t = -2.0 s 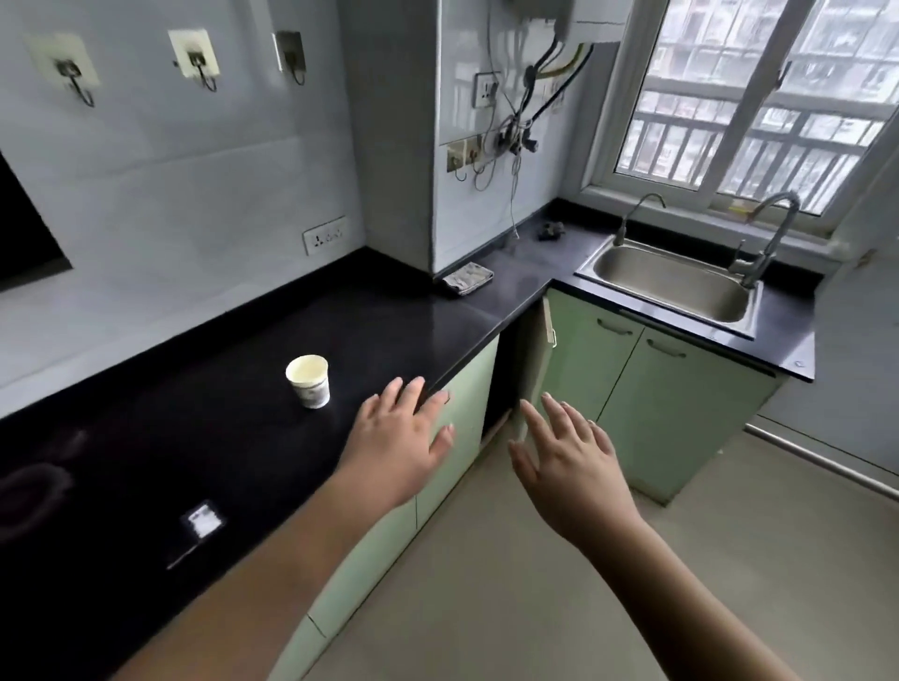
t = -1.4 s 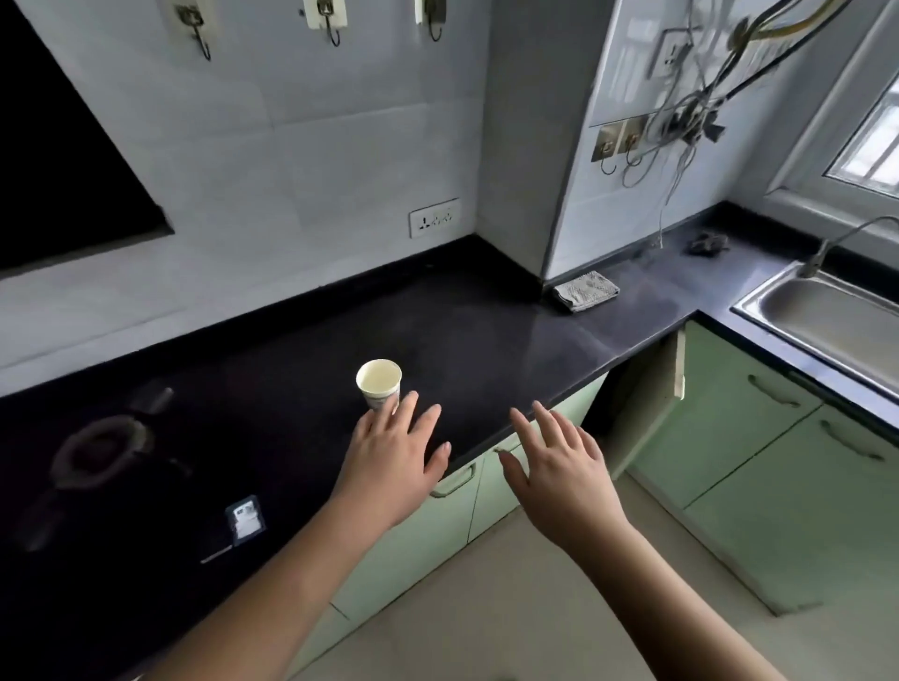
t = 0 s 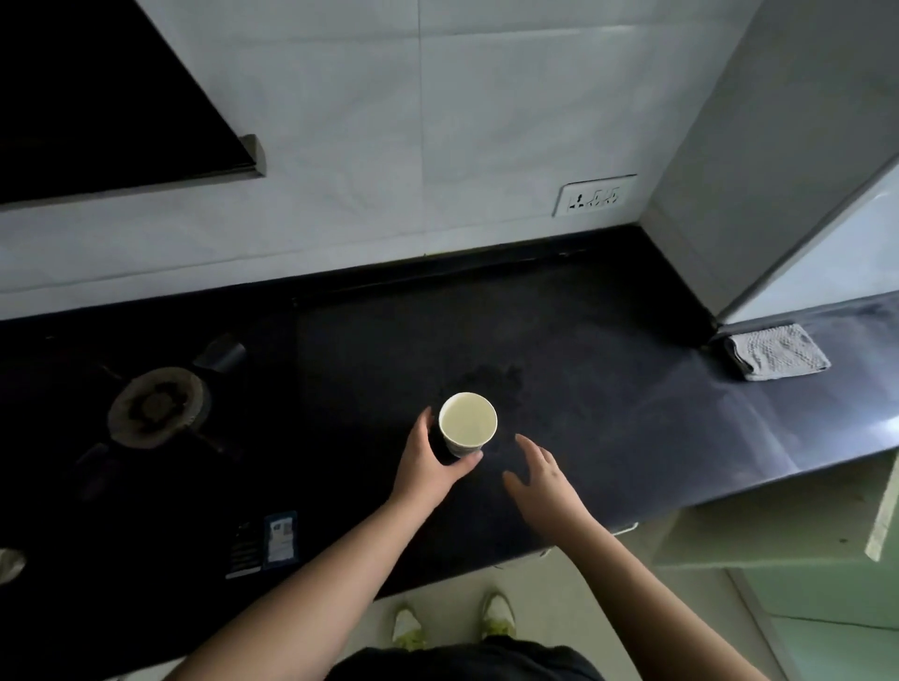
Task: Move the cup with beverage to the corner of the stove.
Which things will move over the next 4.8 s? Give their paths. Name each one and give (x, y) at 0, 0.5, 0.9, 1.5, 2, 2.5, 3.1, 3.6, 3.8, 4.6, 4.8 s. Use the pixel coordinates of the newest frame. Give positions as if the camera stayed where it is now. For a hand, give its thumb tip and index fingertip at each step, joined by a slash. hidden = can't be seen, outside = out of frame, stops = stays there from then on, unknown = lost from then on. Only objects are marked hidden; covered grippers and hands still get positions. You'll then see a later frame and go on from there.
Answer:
white paper cup: (466, 424) (467, 420) (462, 417) (485, 428) (452, 448) (309, 555) outside hidden hidden hidden hidden
left hand: (482, 457)/(430, 409) (497, 444)/(454, 405) (492, 435)/(453, 404) (509, 458)/(476, 407) (482, 481)/(440, 421) (357, 593)/(269, 531) outside unknown
right hand: (504, 470)/(518, 432) (511, 465)/(512, 432) (513, 463)/(511, 433) (505, 427)/(493, 443) (467, 434)/(454, 453) (360, 531)/(343, 551) outside outside outside unknown

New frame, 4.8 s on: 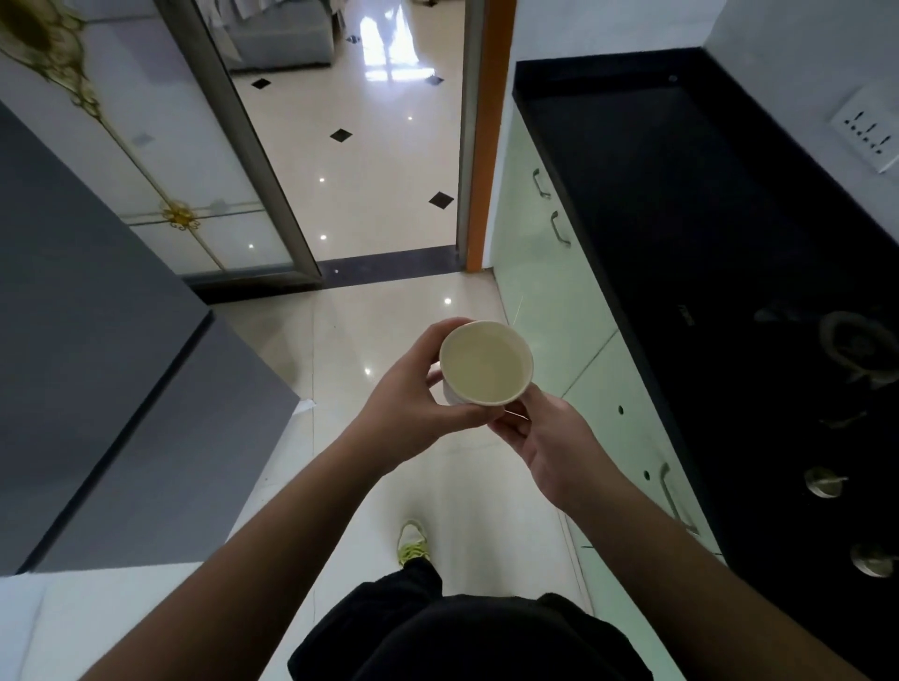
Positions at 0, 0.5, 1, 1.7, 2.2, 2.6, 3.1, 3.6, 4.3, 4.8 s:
white paper cup: (486, 365) (452, 278) (505, 185) (496, 107) (517, 74) (545, 59) (557, 71) (566, 67) stops
left hand: (498, 409)/(476, 327) (454, 303)/(443, 240) (513, 197)/(509, 140) (492, 104)/(497, 68) (513, 71)/(521, 41) (544, 58)/(549, 25) (552, 67)/(559, 48) (564, 71)/(568, 52) (574, 62)/(571, 48) (543, 75)/(547, 79)
right hand: (509, 375)/(488, 385) (473, 289)/(454, 300) (522, 199)/(508, 207) (506, 119)/(493, 120) (527, 84)/(515, 81) (554, 73)/(544, 71) (565, 77)/(557, 79) (574, 69)/(570, 65) (581, 60)/(576, 57) (581, 61)/(578, 74)

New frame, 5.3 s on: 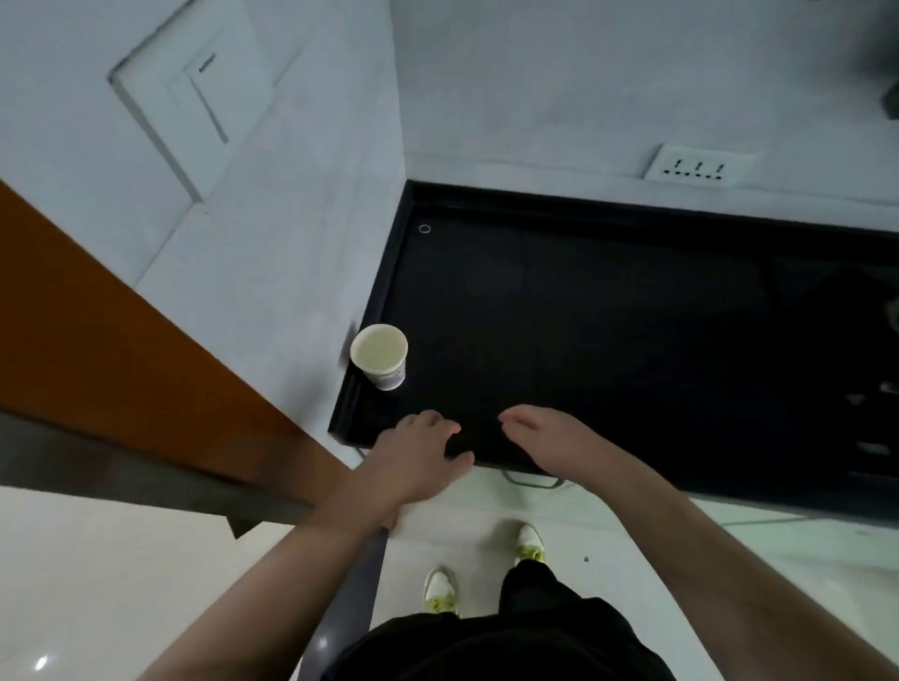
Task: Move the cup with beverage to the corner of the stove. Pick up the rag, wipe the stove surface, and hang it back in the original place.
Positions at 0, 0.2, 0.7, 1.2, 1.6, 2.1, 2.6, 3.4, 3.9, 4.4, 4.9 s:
left hand: (472, 449)/(459, 421) (514, 467)/(507, 431) (769, 619)/(758, 565) outside outside outside unknown
right hand: (503, 418)/(495, 409) (556, 463)/(558, 448) (807, 644)/(833, 605) outside outside outside unknown

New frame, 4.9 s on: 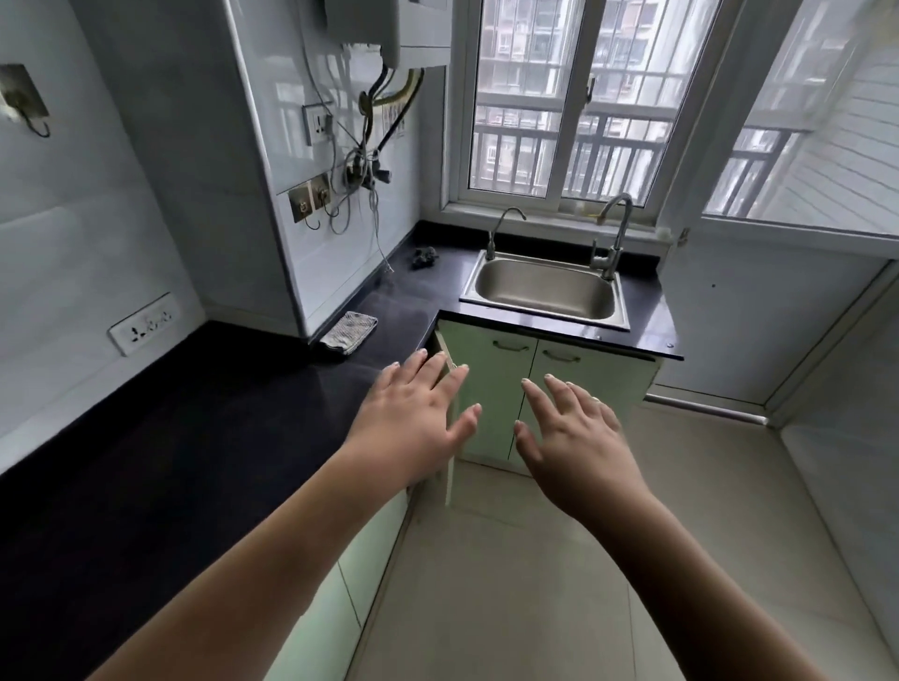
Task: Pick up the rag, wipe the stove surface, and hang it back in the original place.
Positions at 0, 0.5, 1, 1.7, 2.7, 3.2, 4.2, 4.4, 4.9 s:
gray textured rag: (348, 331) (348, 331) (348, 331) (348, 331) (353, 333) (359, 327) (354, 319) (358, 311) (384, 286)
left hand: (476, 400)/(466, 353) (452, 316)/(445, 291) (444, 280)/(424, 272) (373, 321)/(357, 312) (346, 343)/(348, 347) (345, 318)/(345, 320) (358, 332)/(333, 323) (364, 323)/(333, 316) (351, 308)/(355, 310)
right hand: (514, 415)/(525, 367) (487, 319)/(490, 297) (465, 279)/(465, 262) (387, 305)/(385, 291) (375, 334)/(366, 326) (373, 348)/(363, 337) (373, 292)/(371, 292) (368, 278)/(363, 277) (371, 229)/(373, 228)

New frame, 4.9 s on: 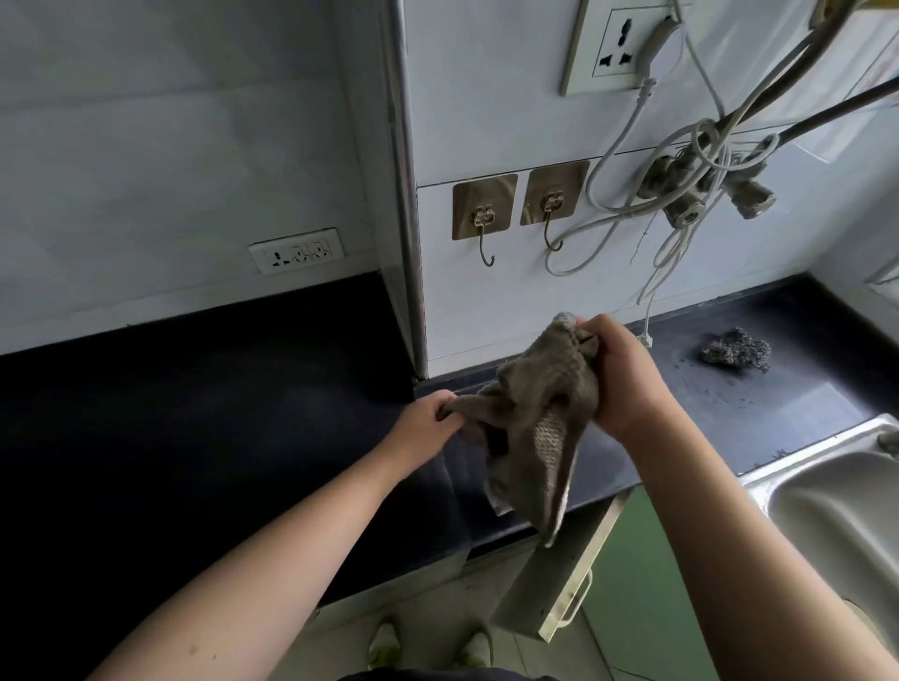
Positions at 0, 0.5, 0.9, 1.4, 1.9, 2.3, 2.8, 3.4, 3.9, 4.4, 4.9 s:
gray textured rag: (538, 421) (480, 404) (393, 434) (53, 587) outside outside outside outside outside (45, 373) (74, 416)
left hand: (464, 410)/(463, 421) (412, 398)/(399, 391) (326, 414)/(340, 377) outside outside outside outside outside outside outside outside
right hand: (568, 331)/(564, 340) (509, 295)/(497, 341) (395, 342)/(394, 351) (26, 473)/(11, 499) outside outside (50, 321)/(49, 340) (55, 280)/(99, 303) (57, 226)/(108, 251) (159, 363)/(165, 363) (188, 444)/(194, 455)

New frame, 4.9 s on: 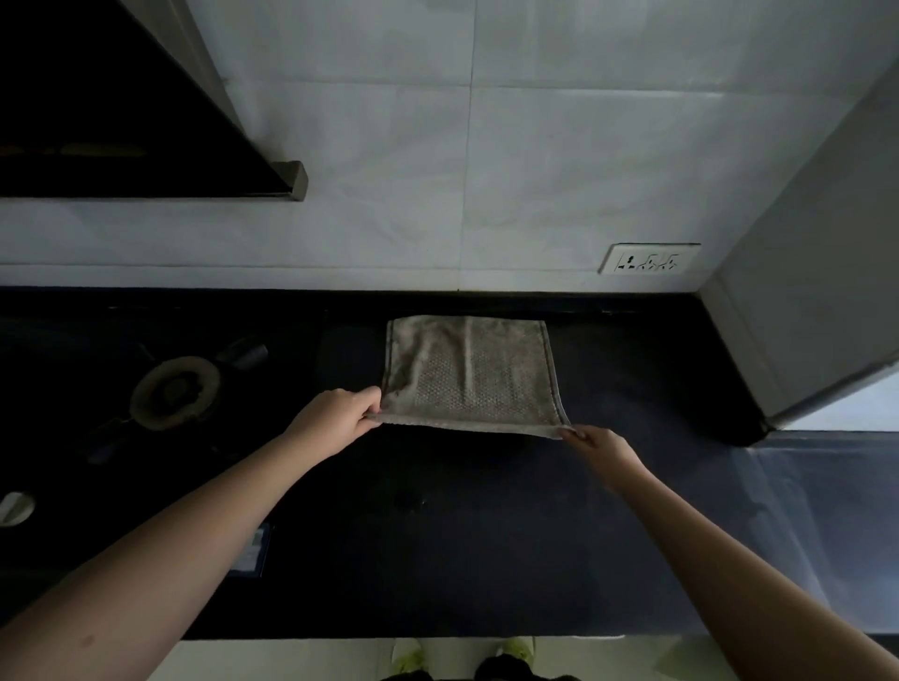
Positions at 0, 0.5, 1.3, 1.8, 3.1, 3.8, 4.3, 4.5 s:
gray textured rag: (471, 375) (461, 412) (470, 478) (476, 499) (463, 461) (468, 391) (473, 367) (472, 365)
left hand: (376, 422)/(369, 417) (368, 485)/(364, 483) (368, 589)/(375, 570) (386, 610)/(376, 586) (457, 484)/(453, 441) (465, 395)/(462, 362) (469, 366)/(468, 340) (467, 365)/(467, 340)
right hand: (562, 431)/(560, 442) (555, 485)/(552, 474) (581, 571)/(566, 540) (585, 589)/(577, 566) (468, 468)/(485, 428) (473, 390)/(486, 361) (480, 363)/(488, 339) (478, 363)/(489, 339)

